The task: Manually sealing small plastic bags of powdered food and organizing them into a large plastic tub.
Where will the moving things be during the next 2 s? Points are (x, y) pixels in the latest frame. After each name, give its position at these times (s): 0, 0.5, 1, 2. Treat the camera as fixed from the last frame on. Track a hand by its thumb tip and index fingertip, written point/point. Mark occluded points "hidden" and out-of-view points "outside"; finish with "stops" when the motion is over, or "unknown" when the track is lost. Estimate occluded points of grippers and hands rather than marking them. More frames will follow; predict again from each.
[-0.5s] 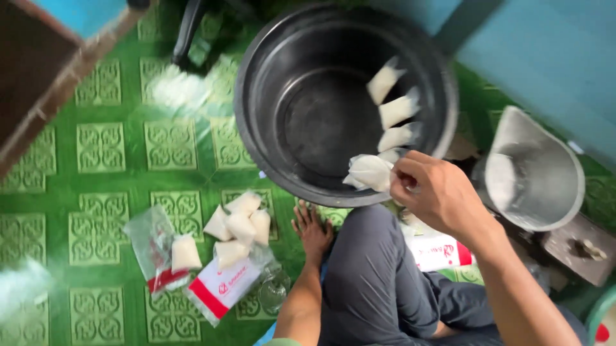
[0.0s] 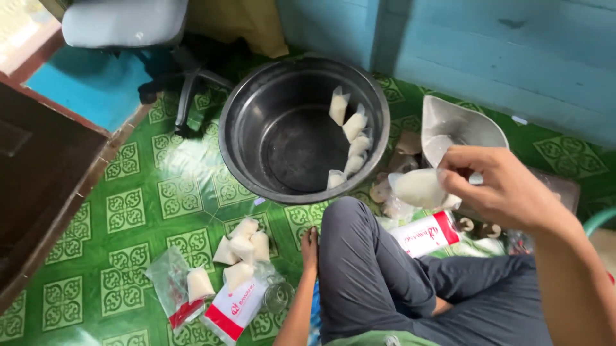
small clear bag of white powder: (420, 187) (432, 239) (444, 263) (438, 271)
left hand: (314, 231)/(314, 229) (443, 297)/(416, 222) (454, 293)/(446, 241) (451, 301)/(440, 251)
right hand: (446, 180)/(449, 189) (468, 234)/(468, 240) (503, 251)/(498, 248) (508, 263)/(503, 251)

